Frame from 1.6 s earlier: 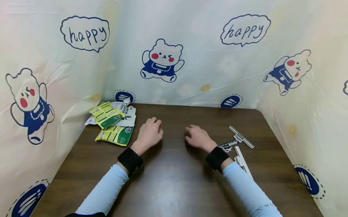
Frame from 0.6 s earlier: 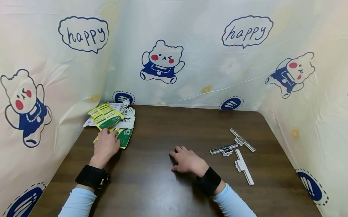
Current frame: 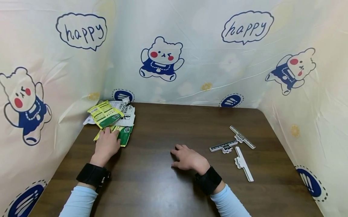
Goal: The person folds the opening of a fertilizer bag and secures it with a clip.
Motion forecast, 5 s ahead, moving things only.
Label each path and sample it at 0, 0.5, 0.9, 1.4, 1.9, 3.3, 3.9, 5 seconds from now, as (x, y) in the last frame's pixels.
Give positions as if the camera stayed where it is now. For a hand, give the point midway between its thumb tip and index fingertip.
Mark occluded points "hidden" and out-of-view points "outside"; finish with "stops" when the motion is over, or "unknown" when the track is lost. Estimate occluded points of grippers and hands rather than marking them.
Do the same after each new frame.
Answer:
yellow and green fertilizer bag: (115, 135) (117, 136) (123, 138) (131, 139) (132, 139) (154, 140) (155, 141) (167, 142)
left hand: (113, 136) (118, 140) (125, 143) (133, 143) (127, 140) (152, 143) (154, 143) (165, 144)
right hand: (166, 158) (165, 159) (164, 159) (164, 160) (164, 160) (168, 157) (171, 154) (181, 147)

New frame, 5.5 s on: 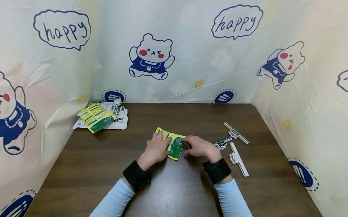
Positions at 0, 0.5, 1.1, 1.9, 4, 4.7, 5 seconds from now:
yellow and green fertilizer bag: (167, 143) (167, 143) (167, 142) (166, 141) (172, 137) stops
left hand: (166, 146) (169, 157) (173, 154) (167, 153) unknown
right hand: (178, 147) (176, 148) (177, 150) (177, 145) (177, 130) (177, 127) (179, 126)

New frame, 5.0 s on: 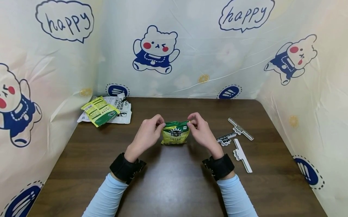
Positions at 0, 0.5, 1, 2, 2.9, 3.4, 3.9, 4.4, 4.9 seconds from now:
left hand: (160, 125) (159, 123) (166, 127) (169, 131) (168, 132) (168, 132) (162, 133) stops
right hand: (183, 122) (180, 126) (176, 132) (179, 132) (180, 135) (177, 134) stops

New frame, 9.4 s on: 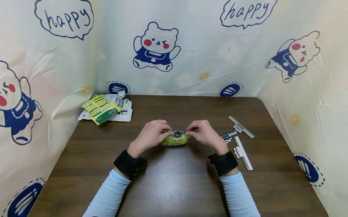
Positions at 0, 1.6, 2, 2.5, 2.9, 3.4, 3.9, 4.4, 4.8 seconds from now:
white bag clip with black printed face: (224, 136) (224, 136) (222, 136) (219, 136) (210, 134) (209, 134) (210, 135) (213, 136) (214, 136)
right hand: (181, 134) (182, 134) (211, 134) (215, 139) (209, 136) (206, 135) (203, 132) (203, 132) (206, 130)

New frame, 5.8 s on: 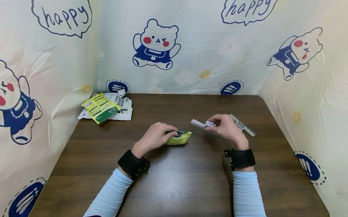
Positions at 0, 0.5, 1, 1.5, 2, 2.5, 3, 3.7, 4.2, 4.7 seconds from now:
white bag clip with black printed face: (206, 127) (201, 128) (196, 131) (195, 132) (195, 132) (195, 131) (192, 131) stops
left hand: (172, 134) (172, 133) (172, 133) (172, 133) (169, 132) (169, 133) (169, 133) (166, 132) stops
right hand: (202, 127) (197, 131) (193, 134) (191, 134) (191, 134) (192, 134) (189, 133) stops

